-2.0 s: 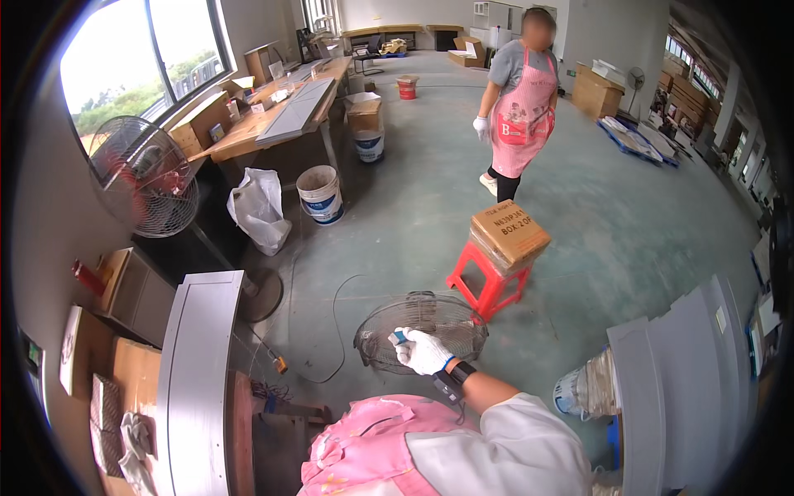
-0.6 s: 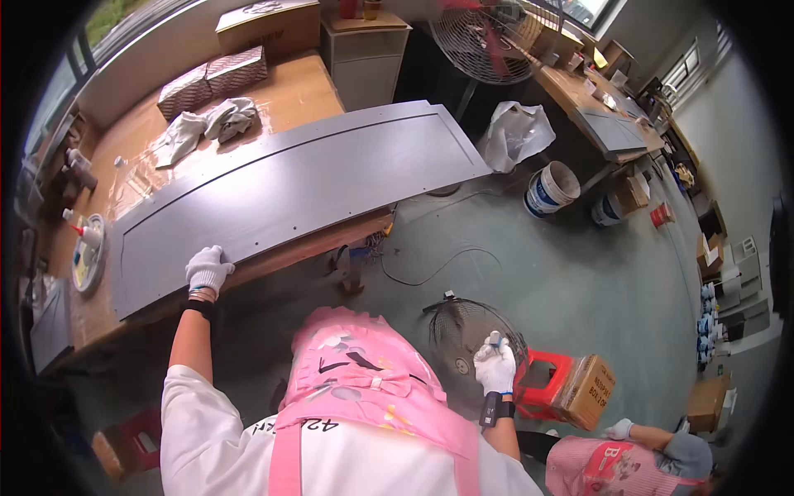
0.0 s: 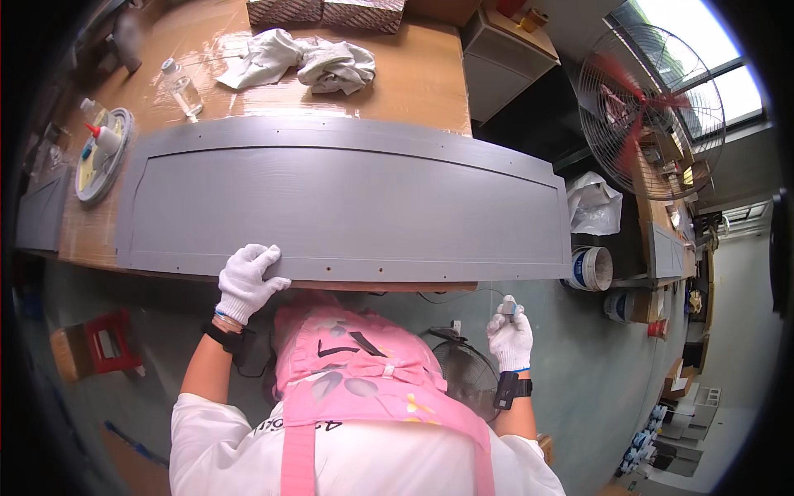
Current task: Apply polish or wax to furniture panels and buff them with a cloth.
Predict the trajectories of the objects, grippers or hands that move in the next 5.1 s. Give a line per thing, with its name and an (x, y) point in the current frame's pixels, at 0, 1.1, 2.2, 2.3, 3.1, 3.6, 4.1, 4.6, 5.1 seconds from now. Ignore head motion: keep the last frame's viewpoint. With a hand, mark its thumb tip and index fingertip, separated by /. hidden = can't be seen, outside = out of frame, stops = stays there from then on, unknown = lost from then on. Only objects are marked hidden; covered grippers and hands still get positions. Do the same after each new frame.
small blue sanding block: (507, 308) (444, 141) (388, 132) (371, 132) (445, 144) (466, 148) (493, 155) (513, 161) (529, 166)
left hand: (285, 283)/(276, 252) (279, 242)/(272, 241) (287, 247)/(279, 238) (287, 246)/(280, 237) (282, 245)/(277, 239) (278, 245)/(273, 241) (273, 248)/(269, 243) (289, 251)/(284, 242) (358, 253)/(360, 237)
right hand: (518, 310)/(515, 301) (449, 137)/(447, 124) (389, 128)/(387, 114) (373, 127)/(371, 113) (447, 138)/(446, 127) (467, 141)/(467, 131) (493, 148)/(494, 140) (513, 153)/(514, 145) (531, 159)/(530, 151)

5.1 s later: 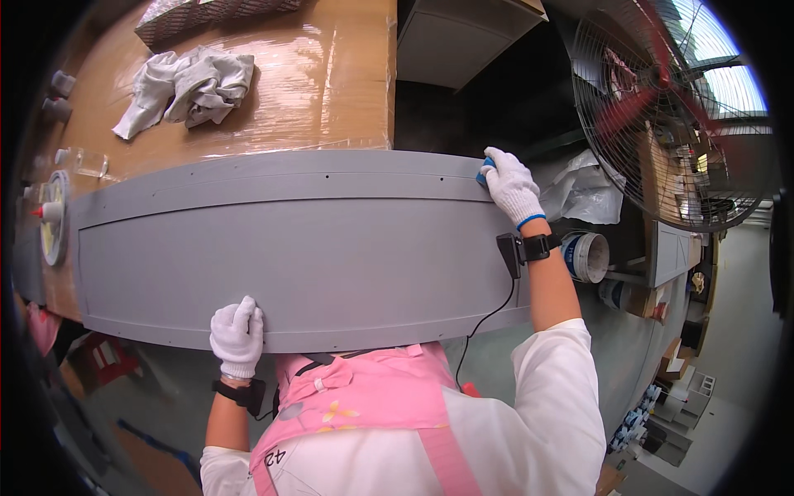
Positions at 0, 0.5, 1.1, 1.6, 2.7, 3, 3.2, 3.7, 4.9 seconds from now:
small blue sanding block: (485, 172) (491, 172) (502, 174) (483, 172) (520, 176) (504, 173) (533, 180) (545, 181) (461, 167)
right hand: (487, 164)/(489, 150) (493, 167)/(496, 151) (504, 169)/(506, 155) (488, 167)/(484, 152) (524, 172)/(525, 160) (508, 169)/(507, 154) (538, 175)/(538, 163) (551, 177)/(552, 165) (464, 164)/(462, 149)

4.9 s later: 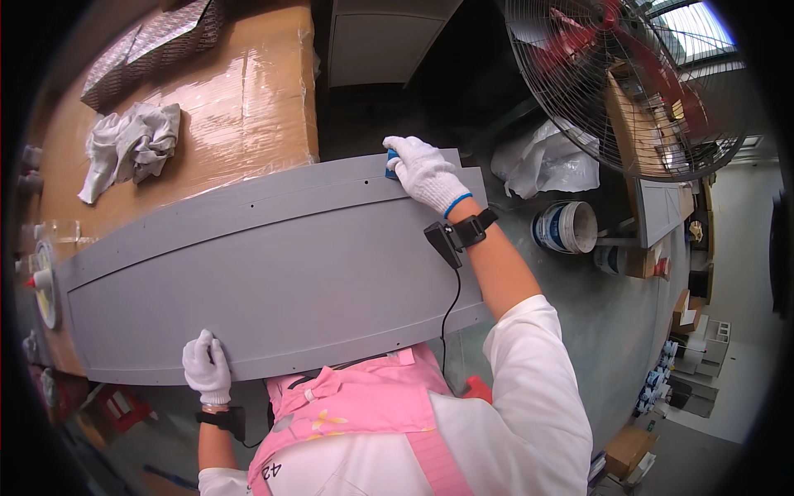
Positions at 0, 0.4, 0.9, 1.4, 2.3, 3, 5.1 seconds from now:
small blue sanding block: (392, 164) (493, 164) (491, 172) (502, 248) (511, 314) (499, 195) (483, 187)
right hand: (394, 160)/(390, 145) (499, 157)/(501, 146) (497, 167)/(502, 158) (506, 248)/(509, 233) (516, 314)/(523, 302) (501, 198)/(510, 181) (491, 191)/(489, 174)

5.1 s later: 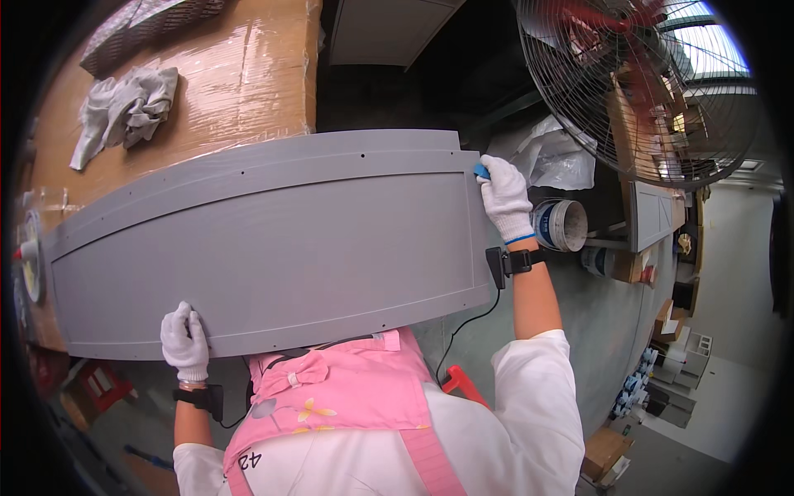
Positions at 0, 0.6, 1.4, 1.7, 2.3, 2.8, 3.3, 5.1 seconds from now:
small blue sanding block: (481, 172) (471, 169) (451, 172) (448, 172) (384, 176) (342, 180) (324, 182) (282, 186)
left hand: (189, 314)/(184, 304) (191, 315)/(186, 305) (193, 315)/(187, 306) (193, 315)/(186, 305) (193, 314)/(187, 304) (195, 314)/(189, 304) (202, 315)/(194, 305) (151, 323)/(141, 312)
right hand: (489, 178)/(488, 160) (475, 174)/(478, 156) (455, 178)/(459, 160) (450, 177)/(455, 160) (387, 183)/(387, 166) (349, 186)/(346, 174) (328, 190)/(326, 173) (281, 195)/(274, 179)

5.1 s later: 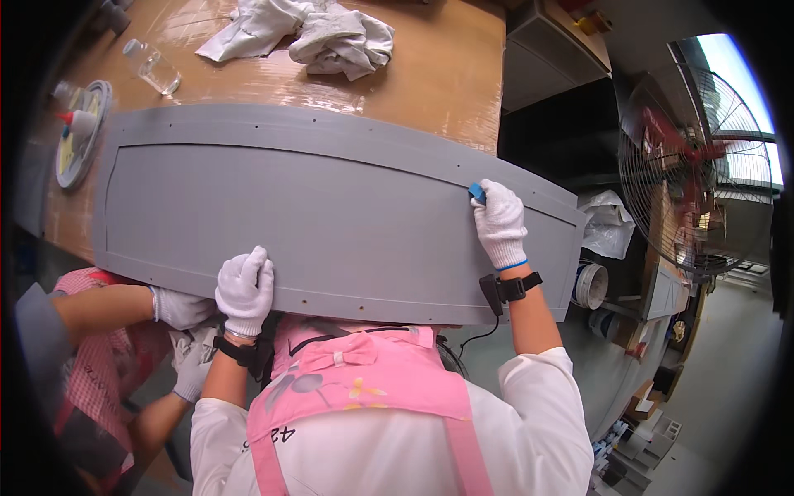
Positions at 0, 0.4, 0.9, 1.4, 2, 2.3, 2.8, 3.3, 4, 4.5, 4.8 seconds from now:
small blue sanding block: (478, 192) (400, 173) (517, 230) (557, 340) (547, 322) (539, 327) (510, 326) (485, 326) (457, 326) (520, 327) (488, 330)
left hand: (267, 266)/(262, 250) (264, 263)/(261, 249) (265, 263)/(264, 250) (271, 262)/(273, 249) (316, 268)/(317, 255) (317, 267)/(317, 255) (320, 270)/(321, 259) (325, 278)/(329, 266) (317, 276)/(323, 264) (309, 275)/(313, 261) (299, 310)/(299, 297)
right hand: (471, 198)/(476, 184) (400, 177)/(404, 171) (514, 233)/(532, 223) (560, 342)/(563, 340) (544, 323)/(553, 322) (535, 327)/(546, 327) (499, 327)/(516, 326) (476, 329)/(496, 324) (453, 331)/(464, 323) (517, 328)/(532, 324) (483, 333)/(497, 327)

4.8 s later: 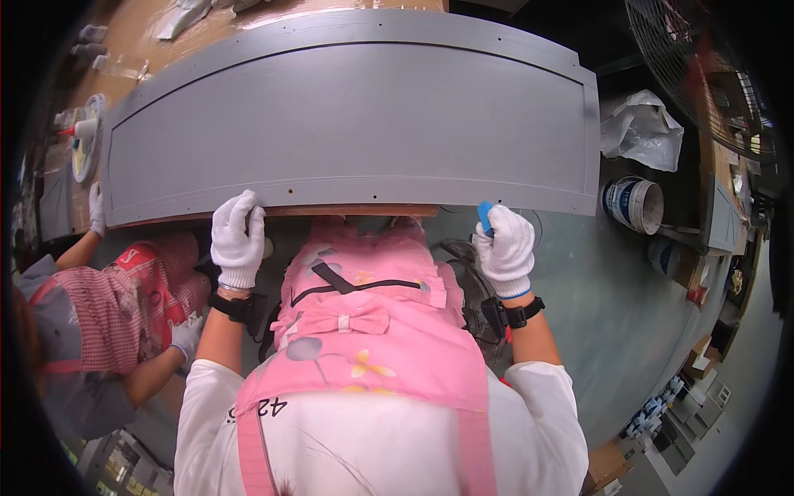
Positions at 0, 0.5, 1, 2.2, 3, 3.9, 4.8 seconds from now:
small blue sanding block: (485, 218) (357, 225) (308, 221) (217, 212) hidden hidden hidden
left hand: (256, 211)/(251, 196) (243, 286)/(237, 274) (214, 296)/(208, 287) (204, 304)/(200, 297) (249, 309)/(243, 305) (234, 334)/(231, 328) (196, 298)/(195, 291)
right hand: (483, 224)/(493, 209) (361, 230)/(363, 228) (316, 224)/(306, 220) (228, 212)/(206, 208) (226, 208)/(211, 200) (169, 234)/(158, 228) (237, 216)/(221, 209)

